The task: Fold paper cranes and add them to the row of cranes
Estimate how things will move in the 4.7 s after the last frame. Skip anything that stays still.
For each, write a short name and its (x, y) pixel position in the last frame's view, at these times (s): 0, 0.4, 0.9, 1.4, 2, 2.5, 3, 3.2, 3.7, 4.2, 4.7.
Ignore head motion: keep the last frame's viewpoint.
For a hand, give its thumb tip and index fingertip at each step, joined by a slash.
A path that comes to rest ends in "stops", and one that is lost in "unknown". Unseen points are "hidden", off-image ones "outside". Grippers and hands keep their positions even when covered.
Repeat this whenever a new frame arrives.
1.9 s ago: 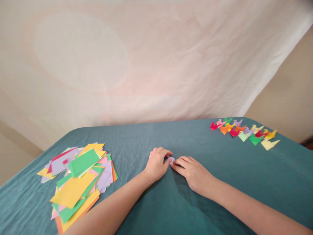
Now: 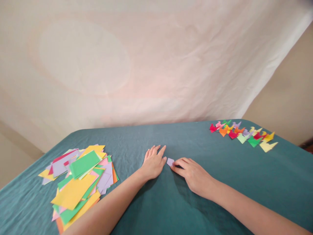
left hand: (166, 158)/(166, 147) (169, 161)/(166, 147) (170, 161)/(166, 146) (169, 161)/(166, 146) (168, 160)/(169, 149) (173, 165)/(173, 154) (172, 163)/(168, 145) (171, 160)/(167, 143) (169, 159)/(169, 145) (174, 170)/(171, 157) (176, 165)/(174, 165)
right hand: (179, 174)/(169, 169) (180, 174)/(169, 167) (181, 176)/(171, 172) (182, 176)/(173, 174) (184, 176)/(173, 175) (183, 176)/(173, 175) (187, 173)/(174, 175) (188, 173)/(174, 175) (186, 171)/(174, 175) (186, 168)/(177, 174) (180, 168)/(176, 163)

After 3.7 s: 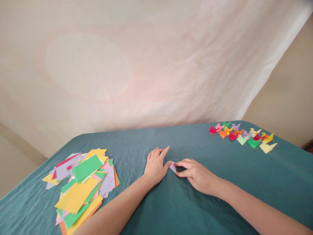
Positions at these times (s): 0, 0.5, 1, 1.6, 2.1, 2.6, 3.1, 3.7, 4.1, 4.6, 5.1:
small folded lilac origami paper: (173, 167) (172, 166) (174, 167) (175, 164) (176, 164) (176, 164) (179, 161) (185, 166) (184, 166) (183, 165) (186, 163)
left hand: (170, 162)/(169, 148) (175, 172)/(171, 160) (176, 168)/(175, 167) (177, 166)/(176, 167) (174, 163)/(174, 167) (174, 161)/(174, 168) (178, 158)/(178, 159) (184, 163)/(183, 164) (184, 161)/(183, 163) (184, 161)/(184, 164) (183, 163)/(185, 163)
right hand: (186, 174)/(175, 178) (186, 170)/(178, 176) (181, 170)/(176, 165) (182, 167)/(183, 171) (181, 169)/(185, 173) (183, 169)/(183, 170) (184, 164)/(183, 159) (185, 162)/(186, 165) (185, 161)/(185, 165) (185, 163)/(186, 166) (186, 165)/(185, 164)

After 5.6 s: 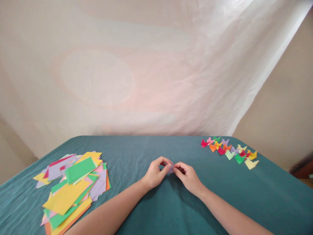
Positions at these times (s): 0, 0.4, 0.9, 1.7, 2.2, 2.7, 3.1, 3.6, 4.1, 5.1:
left hand: (171, 165)/(171, 167) (173, 168)/(172, 165) (170, 170)/(172, 166) (168, 170)/(172, 170) (169, 174)/(175, 172) (172, 178)/(175, 173) stops
right hand: (174, 169)/(172, 171) (173, 171)/(172, 173) (175, 167)/(174, 170) (175, 171)/(173, 172) (173, 174)/(172, 173) (173, 177)/(172, 172) (173, 178)/(172, 172) (174, 178)/(172, 173) (176, 174)/(172, 171) (179, 170)/(178, 171)

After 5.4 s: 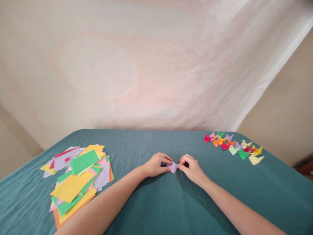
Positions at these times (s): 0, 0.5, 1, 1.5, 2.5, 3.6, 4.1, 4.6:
right hand: (181, 164)/(181, 167) (180, 165)/(181, 168) (180, 165)/(181, 168) (179, 167)/(178, 164) (177, 168)/(175, 171) (178, 168)/(175, 167) stops

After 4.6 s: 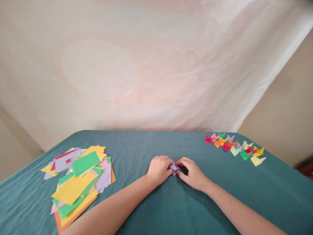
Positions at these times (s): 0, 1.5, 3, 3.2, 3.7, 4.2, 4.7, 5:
right hand: (180, 171)/(176, 167) (177, 166)/(176, 166) (176, 166)/(176, 165) (176, 166)/(176, 165) (175, 165)/(176, 166) (176, 165)/(177, 166) (178, 166)/(176, 165) (180, 166)/(177, 165)

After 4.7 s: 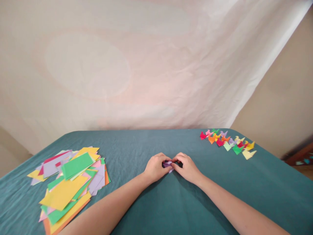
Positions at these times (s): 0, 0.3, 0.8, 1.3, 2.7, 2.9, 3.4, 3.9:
left hand: (171, 167)/(173, 163) (171, 167)/(173, 163) (172, 168)/(174, 164) (173, 168)/(171, 168) (176, 177)/(175, 168) (177, 182)/(175, 167) (169, 170)/(172, 168) (168, 170)/(171, 169)
right hand: (173, 164)/(171, 163) (175, 164)/(172, 163) (174, 164)/(172, 165) (174, 164)/(172, 165) (180, 165)/(173, 165) (180, 165)/(172, 165) (178, 167)/(172, 167) (174, 169)/(172, 172)

